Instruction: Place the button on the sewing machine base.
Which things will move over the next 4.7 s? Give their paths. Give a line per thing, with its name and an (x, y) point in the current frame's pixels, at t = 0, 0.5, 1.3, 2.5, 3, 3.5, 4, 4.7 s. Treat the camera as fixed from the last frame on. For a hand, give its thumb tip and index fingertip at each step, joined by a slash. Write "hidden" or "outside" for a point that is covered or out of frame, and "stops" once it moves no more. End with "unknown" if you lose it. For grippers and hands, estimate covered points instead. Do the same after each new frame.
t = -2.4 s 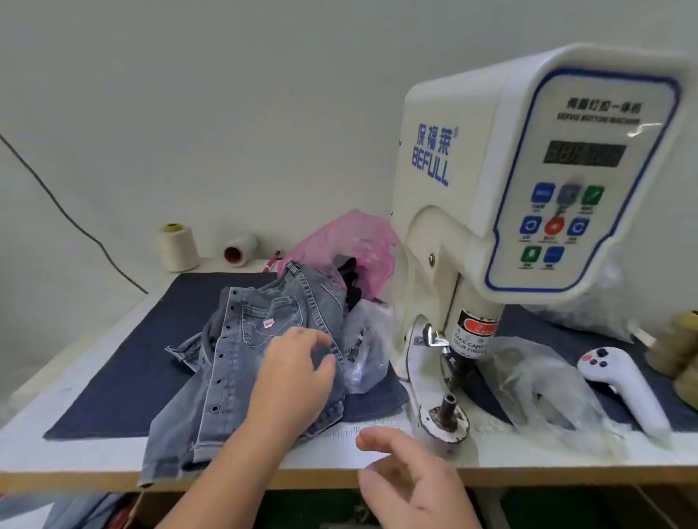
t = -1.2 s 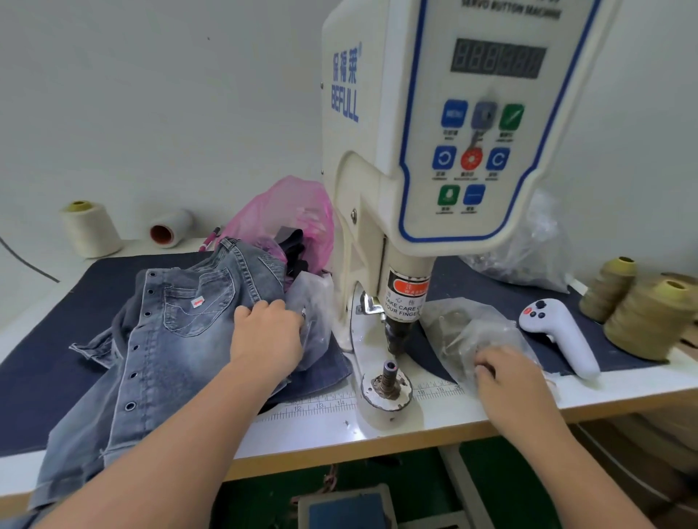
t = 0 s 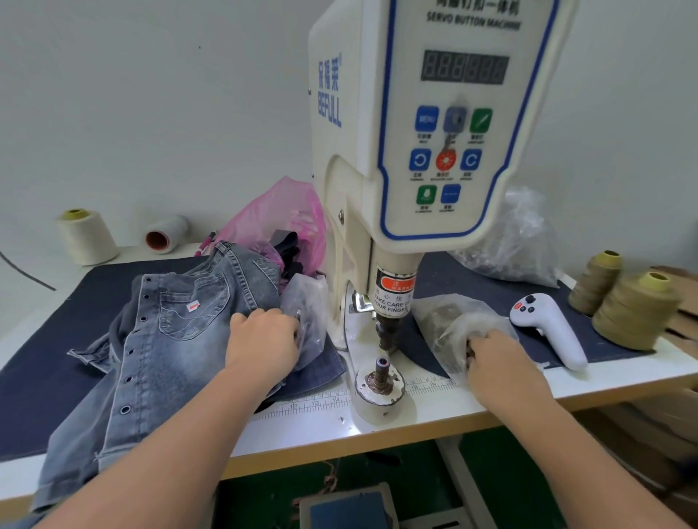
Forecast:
small metal button stud: hidden hidden (374, 351) (383, 359) stops
left hand: (291, 328)/(293, 332) (291, 304)/(290, 309) (375, 345)/(377, 366) (378, 347)/(382, 355) (363, 345)/(368, 349) (301, 318)/(307, 327) (292, 331)/(294, 340) (293, 331)/(294, 342)
right hand: (471, 350)/(464, 343) (467, 346)/(463, 349) (467, 348)/(459, 352) (468, 350)/(462, 357) (467, 348)/(463, 350) (458, 327)/(450, 336) (398, 352)/(395, 346) (382, 355)/(398, 325)

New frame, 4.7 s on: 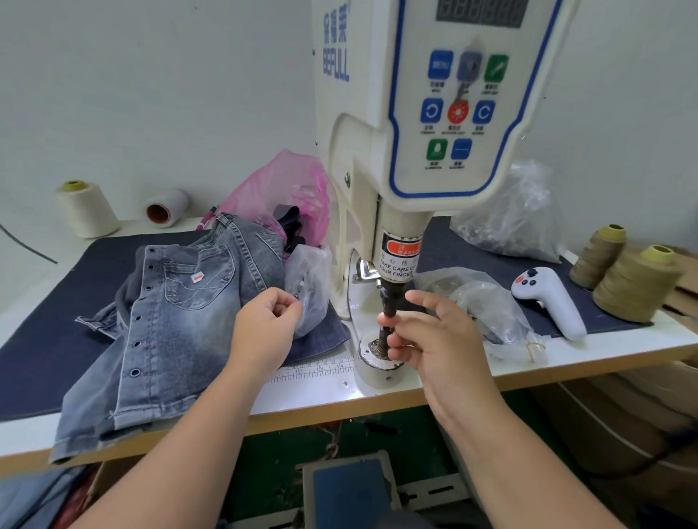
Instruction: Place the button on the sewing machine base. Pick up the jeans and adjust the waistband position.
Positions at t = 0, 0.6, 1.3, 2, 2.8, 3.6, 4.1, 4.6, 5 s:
grey-blue denim jeans: (185, 316) (185, 316) (218, 305) (220, 309) (193, 331) (354, 431) (391, 444) (431, 459) (463, 471)
left hand: (298, 301)/(299, 311) (300, 302)/(301, 310) (190, 248)/(197, 247) (212, 288)/(155, 283) (134, 203)/(145, 132) (289, 398)/(287, 336) unknown
right hand: (387, 322)/(402, 293) (391, 327)/(399, 304) (415, 343)/(415, 323) (390, 392)/(386, 380) (258, 208)/(212, 245) (415, 430)/(419, 361) unknown

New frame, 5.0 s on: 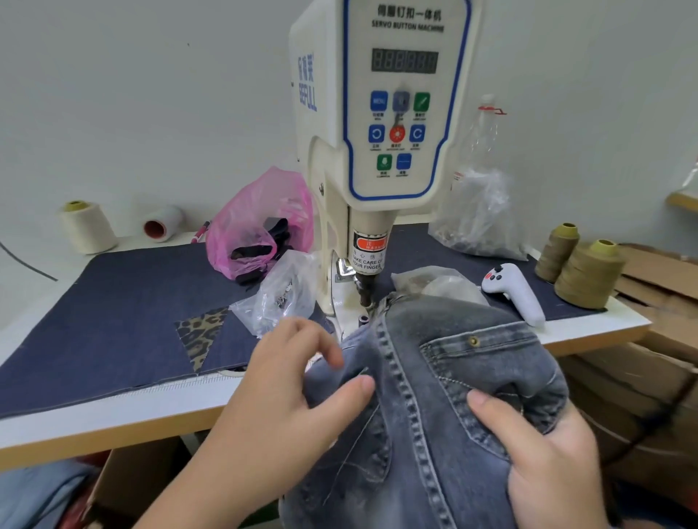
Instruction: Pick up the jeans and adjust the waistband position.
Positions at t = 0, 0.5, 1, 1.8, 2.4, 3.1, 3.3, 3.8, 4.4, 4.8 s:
grey-blue denim jeans: (420, 420) (400, 357) (423, 439) (392, 423) (384, 420) (390, 427) (393, 424) (375, 403) (363, 402) (362, 395)
left hand: (371, 392)/(351, 369) (454, 414)/(435, 392) (434, 398)/(416, 396) (342, 348)/(351, 347) (385, 343)/(388, 330) (408, 372)/(405, 353) (405, 360)/(403, 341) (354, 331)/(338, 339) (351, 317)/(351, 326) (345, 288)/(335, 292)
right hand: (462, 399)/(491, 355) (401, 427)/(460, 389) (427, 366)/(429, 381) (422, 370)/(431, 357) (392, 355)/(399, 326) (413, 341)/(389, 308) (410, 369)/(386, 362) (388, 315)/(388, 323) (369, 317)/(375, 328) (367, 293)/(364, 297)

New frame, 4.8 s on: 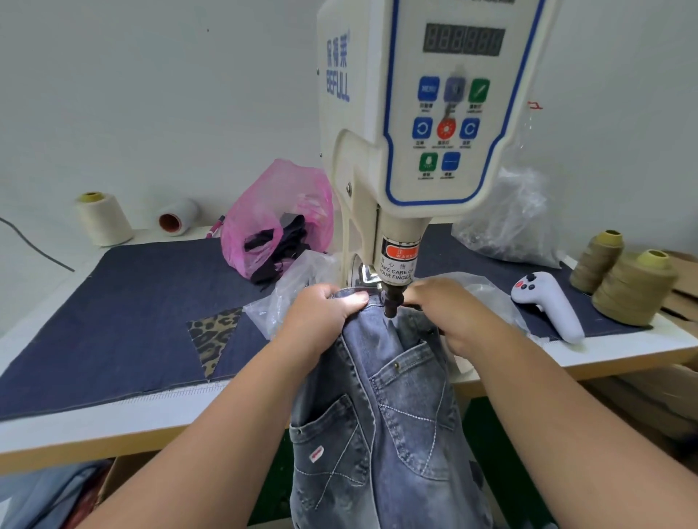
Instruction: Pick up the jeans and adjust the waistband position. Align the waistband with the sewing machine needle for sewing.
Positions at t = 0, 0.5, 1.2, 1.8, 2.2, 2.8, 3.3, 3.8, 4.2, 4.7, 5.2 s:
left hand: (367, 295)/(355, 299) (402, 358)/(386, 367) (374, 304)/(365, 318) (366, 312)/(365, 324) (369, 313)/(359, 333) (376, 318)/(368, 333) (368, 322)/(364, 333) (374, 321)/(367, 331) (370, 316)/(370, 326) (378, 324)/(372, 334) (375, 324)/(369, 335)
right hand: (390, 302)/(386, 305) (405, 299)/(393, 303) (403, 282)/(415, 292) (420, 317)/(418, 335) (399, 319)/(418, 311) (402, 327)/(413, 320) (404, 326)/(389, 306) (393, 332)/(378, 324) (397, 316)/(380, 307) (399, 328)/(377, 317) (399, 328)/(386, 315)

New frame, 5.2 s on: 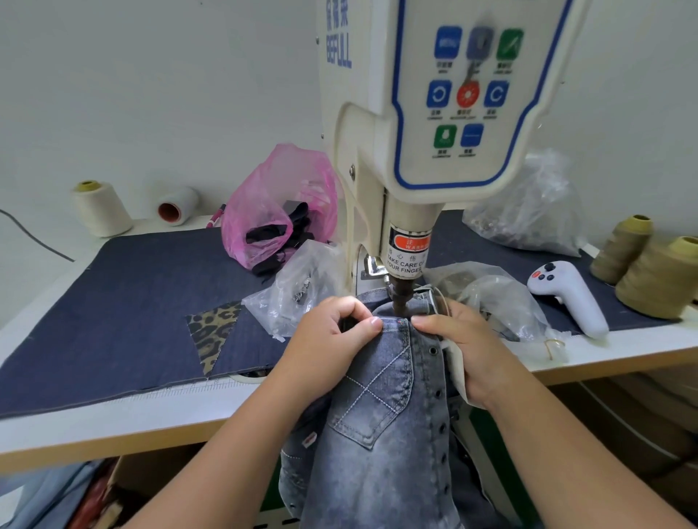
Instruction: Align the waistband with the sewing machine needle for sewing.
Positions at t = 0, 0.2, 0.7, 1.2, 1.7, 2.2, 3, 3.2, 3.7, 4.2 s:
grey-blue denim jeans: (380, 417) (384, 413) (385, 410) (388, 410) (389, 411) (390, 410) (391, 412) (392, 410) (394, 410) (399, 411)
left hand: (382, 319)/(375, 331) (386, 332)/(366, 294) (379, 320)/(380, 308) (375, 320)/(383, 315) (383, 334)/(386, 322) (375, 324)/(377, 315) (389, 333)/(379, 320) (393, 337)/(379, 318) (383, 336)/(379, 320) (380, 341)/(384, 337)
right hand: (408, 323)/(394, 309) (407, 325)/(396, 309) (405, 326)/(400, 307) (418, 331)/(409, 305) (413, 336)/(410, 321) (411, 328)/(400, 312) (406, 323)/(397, 306) stops

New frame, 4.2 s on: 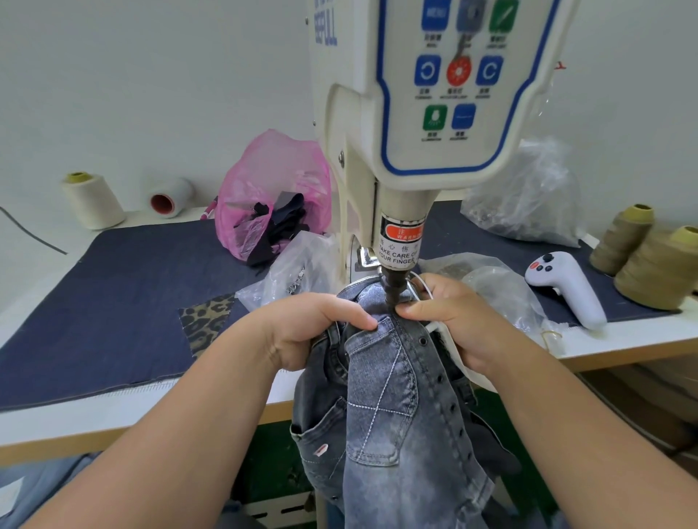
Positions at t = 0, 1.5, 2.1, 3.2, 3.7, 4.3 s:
grey-blue denim jeans: (393, 404) (384, 406) (382, 408) (384, 410) (382, 420) (394, 433)
left hand: (373, 333)/(379, 329) (378, 312)/(370, 307) (378, 315)/(368, 307) (373, 318)/(369, 309) (372, 323)/(376, 319) (393, 330)/(392, 362)
right hand: (398, 311)/(390, 296) (396, 311)/(389, 300) (399, 314)/(390, 299) (397, 311)/(389, 301) (408, 357)/(410, 319) (428, 389)/(428, 365)

